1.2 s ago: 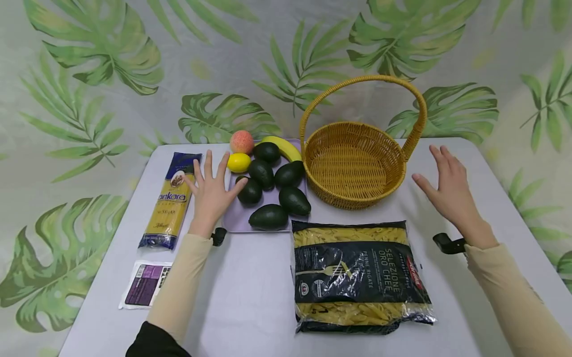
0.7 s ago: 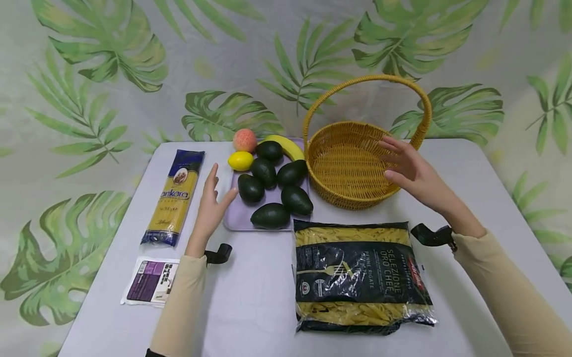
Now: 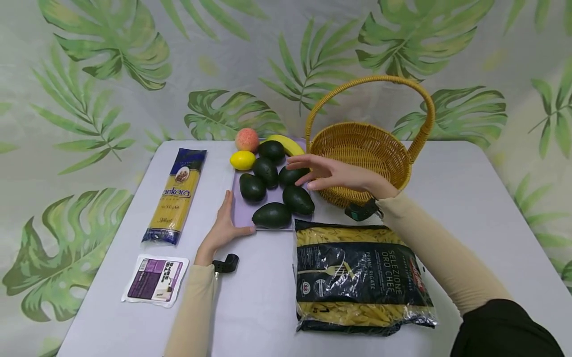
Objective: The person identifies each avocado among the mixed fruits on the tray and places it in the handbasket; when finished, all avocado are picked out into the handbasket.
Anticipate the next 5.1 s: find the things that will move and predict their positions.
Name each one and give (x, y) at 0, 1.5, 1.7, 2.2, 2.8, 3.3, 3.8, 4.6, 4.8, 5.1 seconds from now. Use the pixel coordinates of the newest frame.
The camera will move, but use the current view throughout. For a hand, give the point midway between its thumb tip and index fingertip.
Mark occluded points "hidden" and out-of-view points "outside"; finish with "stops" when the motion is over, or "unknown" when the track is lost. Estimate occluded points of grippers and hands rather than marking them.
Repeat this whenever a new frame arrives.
dark green avocado: (273, 215) (277, 203) (288, 188) (344, 158) (351, 142) (341, 149) (332, 154) (327, 156) stops
right hand: (302, 172) (274, 205) (288, 187) (348, 152) (353, 135) (342, 142) (332, 146) (346, 140) (346, 146) (330, 164)

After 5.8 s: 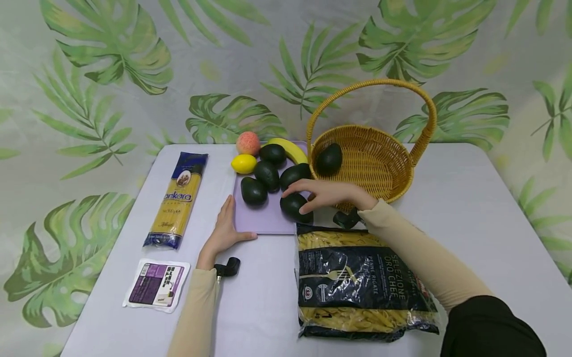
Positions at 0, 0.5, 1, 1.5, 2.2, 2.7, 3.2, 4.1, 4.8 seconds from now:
dark green avocado: (296, 207) (296, 208) (299, 191) (343, 160) (360, 148) (355, 153) stops
right hand: (295, 203) (291, 211) (299, 192) (345, 156) (359, 142) (352, 148) (351, 147) (350, 152) (278, 180)

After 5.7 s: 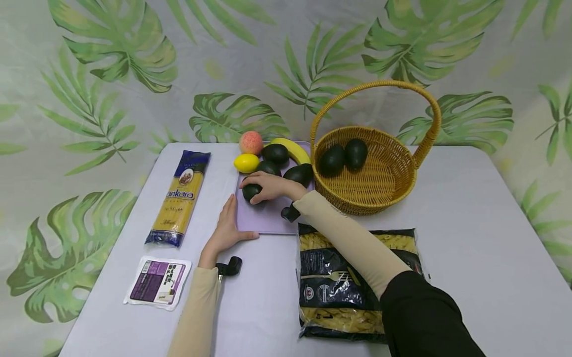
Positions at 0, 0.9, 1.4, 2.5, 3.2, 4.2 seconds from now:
dark green avocado: (255, 192) (295, 171) (362, 153) (379, 153) (381, 161) (382, 161)
right hand: (251, 194) (301, 172) (368, 150) (377, 148) (375, 152) (294, 176)

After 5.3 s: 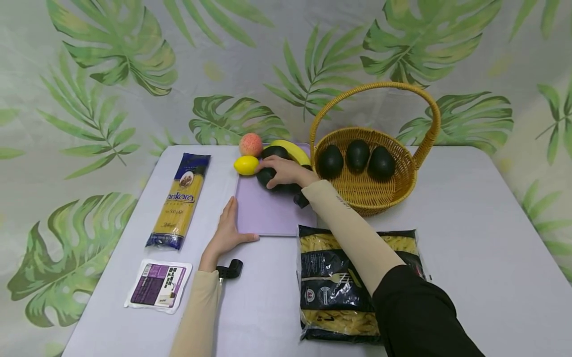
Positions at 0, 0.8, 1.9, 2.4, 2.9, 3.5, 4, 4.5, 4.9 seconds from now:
dark green avocado: (268, 178) (276, 169) (355, 168) (341, 178) (336, 187) stops
right hand: (266, 179) (278, 168) (356, 164) (342, 176) (341, 182) (330, 171) (296, 181) (288, 183) (283, 187)

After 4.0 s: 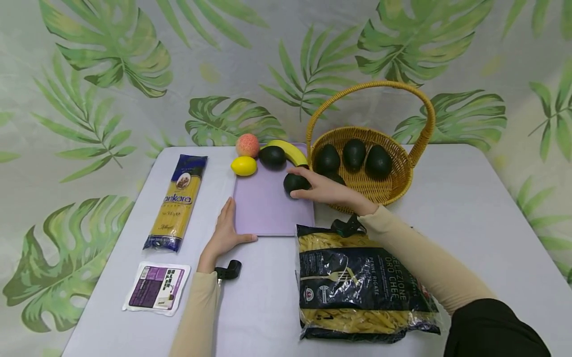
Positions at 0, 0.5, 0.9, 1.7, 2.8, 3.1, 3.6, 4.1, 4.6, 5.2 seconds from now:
dark green avocado: (297, 182) (293, 180) (287, 184) (282, 181) (374, 170) (380, 171) (365, 182) (361, 187) stops
right hand: (293, 181) (285, 183) (281, 187) (279, 181) (377, 164) (381, 167) (363, 179) (359, 183) (366, 167) (322, 177)

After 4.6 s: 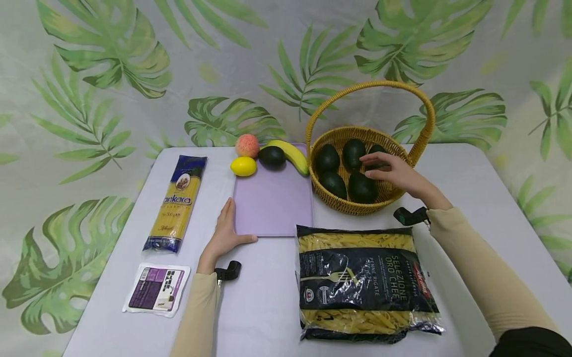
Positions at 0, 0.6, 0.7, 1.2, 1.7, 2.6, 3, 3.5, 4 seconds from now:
dark green avocado: (272, 157) (272, 157) (272, 157) (272, 157) (272, 157) (272, 162) (263, 156) (282, 155) (350, 164)
right hand: (366, 167) (321, 177) (310, 178) (272, 159) (269, 145) (270, 159) (262, 151) (287, 150) (356, 157)

